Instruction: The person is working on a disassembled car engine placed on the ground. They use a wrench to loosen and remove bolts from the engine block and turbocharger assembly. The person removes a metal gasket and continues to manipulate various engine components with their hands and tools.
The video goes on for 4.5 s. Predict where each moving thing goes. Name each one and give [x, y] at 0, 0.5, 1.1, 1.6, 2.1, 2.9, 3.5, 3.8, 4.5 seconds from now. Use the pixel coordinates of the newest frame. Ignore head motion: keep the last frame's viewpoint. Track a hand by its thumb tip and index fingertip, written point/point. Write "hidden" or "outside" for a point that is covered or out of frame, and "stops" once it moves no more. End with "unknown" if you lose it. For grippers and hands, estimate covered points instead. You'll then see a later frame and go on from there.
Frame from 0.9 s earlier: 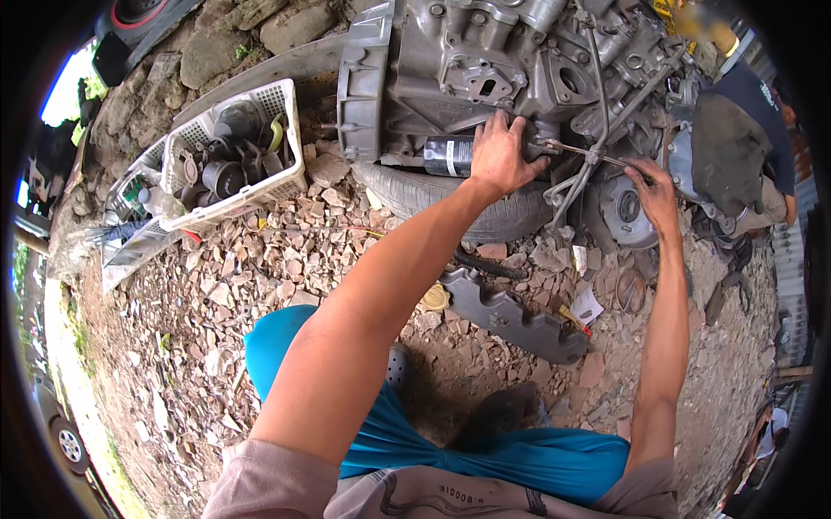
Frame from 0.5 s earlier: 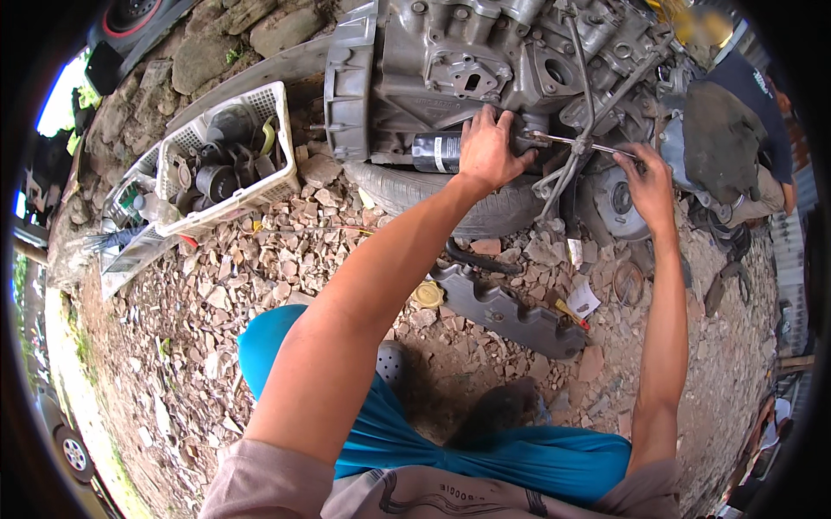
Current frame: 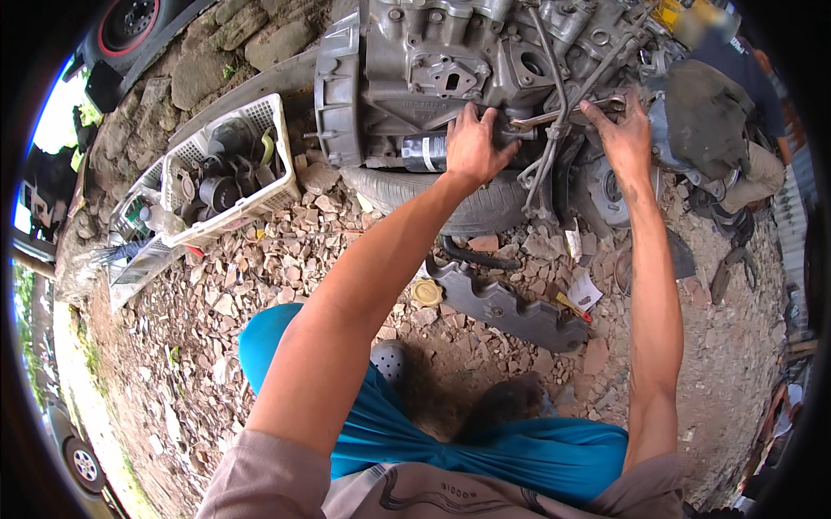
silver metal wrench: [565, 113] [548, 119] [508, 127] [483, 127] [479, 124] [470, 139] hidden hidden hidden
left hand: [515, 146]/[491, 115] [532, 137]/[515, 108] [531, 139]/[519, 127] [485, 148]/[460, 132] [501, 146]/[464, 134] [477, 146]/[455, 158] [463, 2]/[506, 50] [493, 29]/[513, 76] [548, 69]/[530, 104]
right hand: [583, 102]/[598, 98] [564, 112]/[574, 106] [580, 114]/[566, 123] [512, 140]/[511, 152] [531, 149]/[538, 176] [527, 169]/[532, 181] [555, 201]/[569, 195] [565, 205]/[581, 202] [548, 212]/[572, 209]

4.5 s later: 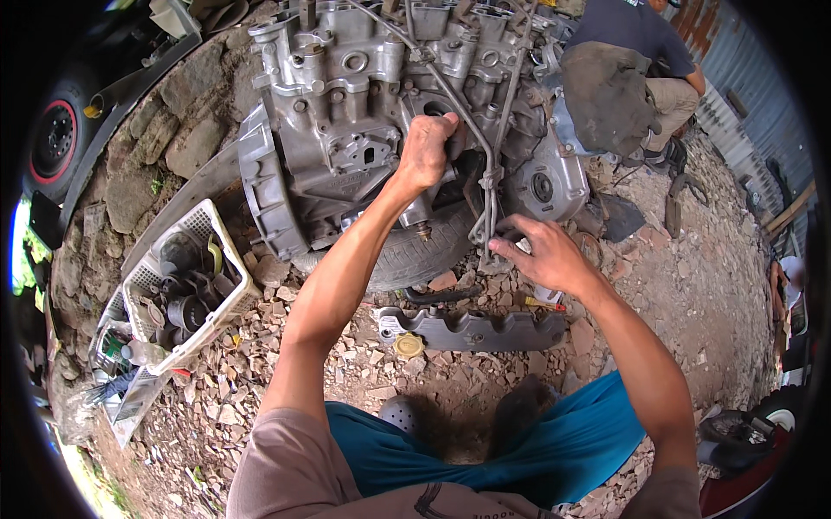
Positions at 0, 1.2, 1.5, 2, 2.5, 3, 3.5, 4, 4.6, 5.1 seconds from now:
silver metal wrench: hidden hidden hidden hidden hidden [412, 159] [414, 166] [451, 188] [481, 169] [499, 158]
left hand: [452, 116]/[445, 152] [495, 95]/[489, 133] [490, 96]/[485, 142] [467, 105]/[468, 131] [368, 123]/[358, 164] [387, 104]/[394, 146] [385, 98]/[395, 137] [429, 133]/[444, 170] [469, 149]/[493, 176] [404, 146]/[386, 158]
right hand: [491, 246]/[512, 231] [482, 245]/[487, 224] [476, 237]/[482, 222] [476, 233]/[491, 211] [477, 235]/[493, 214] [478, 235]/[493, 214] [504, 205]/[506, 204] [488, 239]/[489, 220] [471, 223]/[471, 225] [501, 150]/[490, 162]

